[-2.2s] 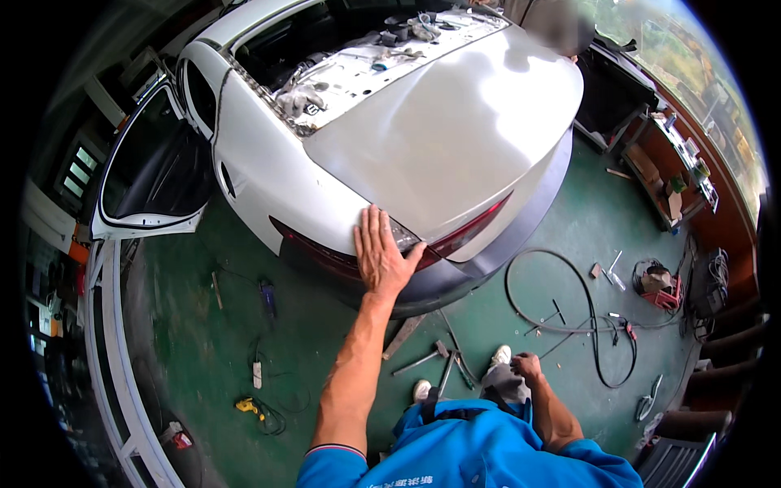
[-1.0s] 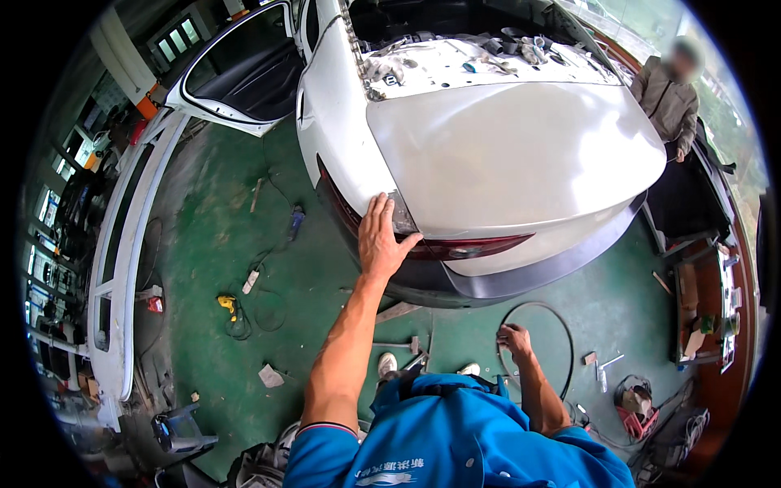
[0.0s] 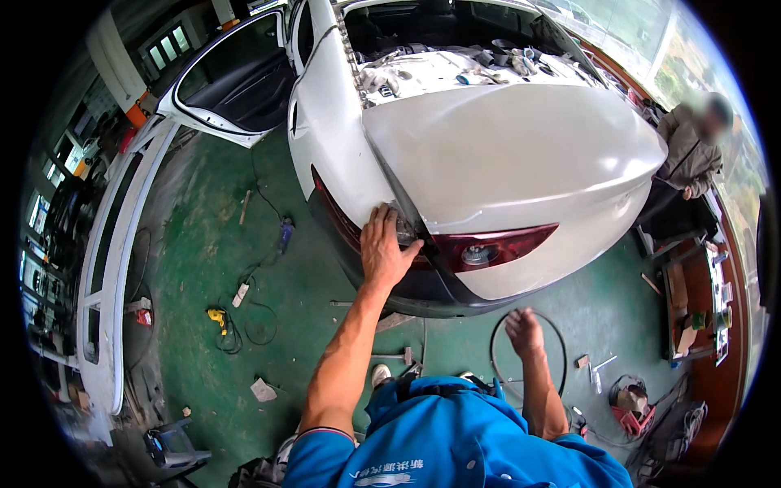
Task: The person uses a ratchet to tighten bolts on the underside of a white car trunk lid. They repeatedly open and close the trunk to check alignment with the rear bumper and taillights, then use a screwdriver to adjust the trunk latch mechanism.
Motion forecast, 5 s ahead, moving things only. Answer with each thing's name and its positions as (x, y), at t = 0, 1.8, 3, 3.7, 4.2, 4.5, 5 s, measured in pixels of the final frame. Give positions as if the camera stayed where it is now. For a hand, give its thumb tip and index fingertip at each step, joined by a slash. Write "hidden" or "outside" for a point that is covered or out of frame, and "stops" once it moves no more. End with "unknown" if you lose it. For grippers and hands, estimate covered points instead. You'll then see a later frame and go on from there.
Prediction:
white car trunk lid: (512, 177) hidden outside stops
ratchet with black-handled socket extension: hidden hidden (450, 231) (396, 232) (404, 221) (463, 170) (496, 77)
left hand: (421, 241)/(396, 207) (401, 234)/(380, 199) (397, 234)/(375, 197) (414, 252)/(386, 212) (408, 249)/(375, 218) (414, 244)/(379, 211) (425, 196)/(398, 165)

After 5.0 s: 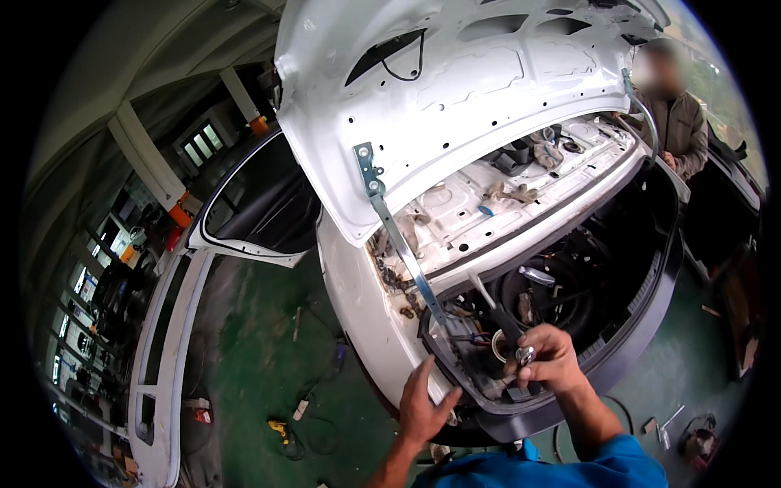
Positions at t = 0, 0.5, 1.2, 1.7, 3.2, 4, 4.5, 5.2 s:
white car trunk lid: (451, 85) (451, 85) (451, 85) (451, 85) (458, 81) (456, 74) (448, 80) (434, 83)
ratchet with black-handled socket extension: (512, 335) (420, 236) (391, 242) (405, 223) (392, 218) (392, 173) (364, 183) (361, 181)
left hand: (457, 389)/(428, 359) (424, 322)/(410, 303) (413, 317)/(415, 278) (465, 267)/(463, 265) (344, 232)/(366, 217) (345, 236)/(379, 222) (344, 236)/(375, 217) (335, 241)/(365, 226)
right hand: (522, 373)/(517, 338) (420, 242)/(432, 215) (405, 217)/(397, 231) (411, 238)/(413, 213) (417, 235)/(418, 222) (412, 184)/(418, 160) (378, 194)/(384, 198) (375, 206)/(384, 203)

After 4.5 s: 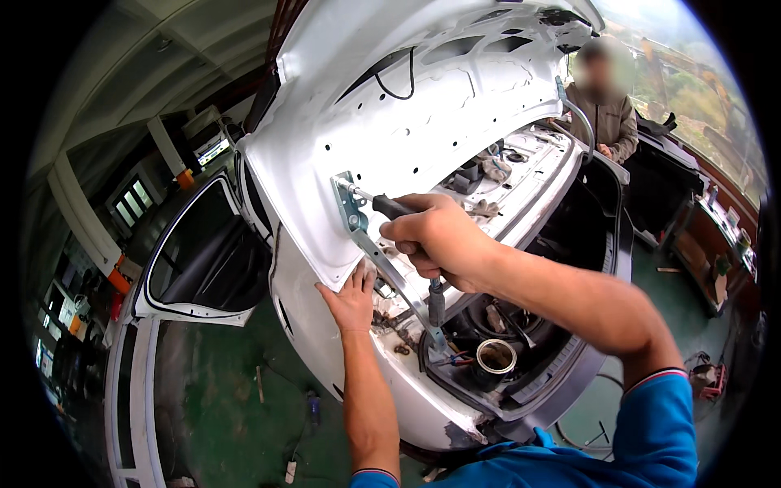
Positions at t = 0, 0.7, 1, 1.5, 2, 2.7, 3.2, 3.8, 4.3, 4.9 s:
white car trunk lid: (415, 104) (400, 107) (419, 115) (419, 115) (418, 100) (409, 102) (408, 105) (407, 102) (402, 103) (393, 111)
ratchet with black-handled socket extension: (397, 211) (385, 212) (407, 209) (397, 211) (397, 213) (380, 207) (383, 205) (686, 93) (667, 103) (642, 118)
left hand: (313, 284)/(341, 259) (305, 292)/(332, 270) (477, 293)/(471, 286) (489, 256)/(490, 258) (313, 284)/(337, 263) (315, 286)/(329, 264) (316, 286)/(330, 262) (318, 286)/(332, 266) stops
right hand: (386, 226)/(388, 231) (384, 240)/(385, 236) (403, 233)/(411, 233) (422, 237)/(411, 215) (381, 231)/(388, 223) (412, 236)/(402, 208) (424, 236)/(409, 208) (666, 143)/(659, 74) unknown

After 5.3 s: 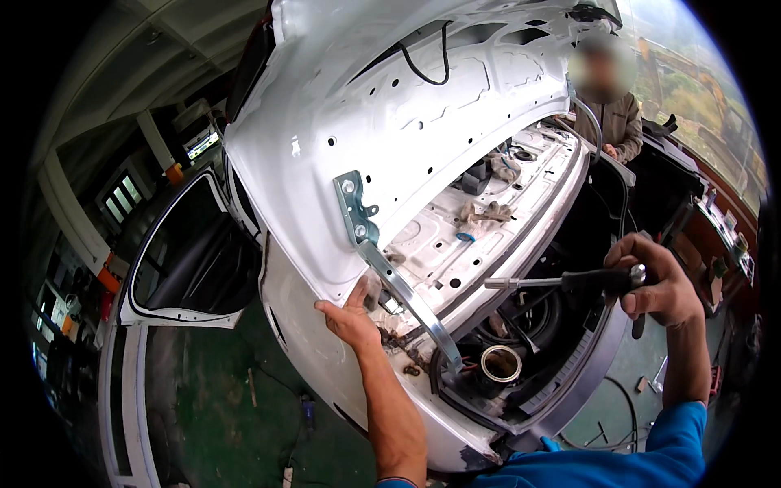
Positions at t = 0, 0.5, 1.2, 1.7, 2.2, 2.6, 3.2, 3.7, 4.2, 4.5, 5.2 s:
white car trunk lid: (415, 95) (409, 95) (400, 107) (398, 107) (396, 107) (398, 107) (398, 109) (397, 110) (397, 111) (397, 111) (401, 103)
ratchet with black-handled socket extension: (598, 281) (572, 296) (564, 294) (559, 293) (557, 278) (573, 258) (566, 258) (501, 244) (451, 231) (433, 223) (432, 232)
right hand: (623, 304)/(616, 264) (595, 307)/(586, 278) (592, 306)/(578, 276) (599, 302)/(577, 270) (604, 284)/(584, 259) (626, 264)/(600, 236) (588, 278)/(573, 245) (507, 275)/(507, 225) (467, 259)/(452, 212) (464, 256)/(437, 224) (428, 278)/(424, 251)

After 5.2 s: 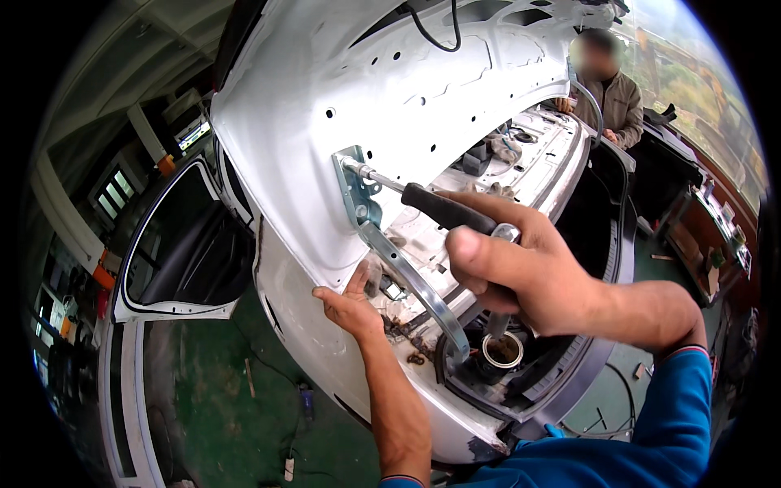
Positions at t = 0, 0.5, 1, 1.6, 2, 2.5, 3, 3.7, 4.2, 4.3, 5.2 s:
white car trunk lid: (400, 79) (398, 83) (393, 87) (391, 81) (403, 76) (411, 76) (419, 78) stops
ratchet with black-handled socket extension: (445, 211) (451, 212) (444, 205) (433, 209) (434, 220) (584, 275) (524, 307) (457, 264) (437, 270) (433, 270) (447, 262)
right hand: (448, 263)/(433, 233) (462, 267)/(441, 191) (481, 230)/(437, 169) (479, 241)/(439, 178) (467, 256)/(435, 195) (589, 302)/(587, 248) (519, 331)/(528, 288) (459, 288)/(453, 253) (462, 300)/(432, 279) (454, 307)/(427, 274) (438, 283)/(437, 269)

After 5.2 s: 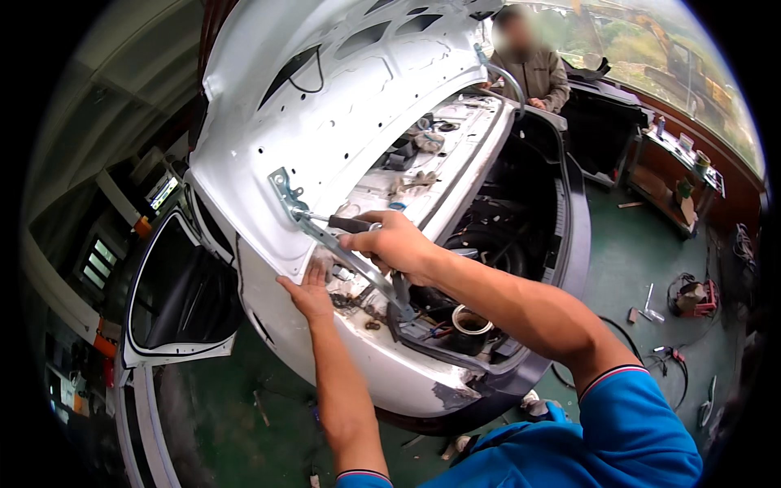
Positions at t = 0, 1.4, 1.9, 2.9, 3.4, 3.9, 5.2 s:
white car trunk lid: (336, 104) (466, 63) (593, 217) (509, 273) (489, 270) (490, 266) (494, 280)
ratchet with black-handled socket extension: (351, 226) (619, 364) (670, 286) (580, 244) (564, 263) (563, 272) (565, 274)
left hand: (276, 279)/(305, 260) outside (591, 358)/(562, 366) (547, 362)/(541, 369) (532, 364)/(535, 373) (524, 362)/(512, 371) (544, 335)/(533, 320)
right hand: (347, 240)/(348, 233) (629, 346)/(621, 359) (683, 264)/(669, 262) (585, 268)/(587, 250) (567, 288)/(573, 269) (565, 297)/(571, 277) (566, 294)/(573, 277)

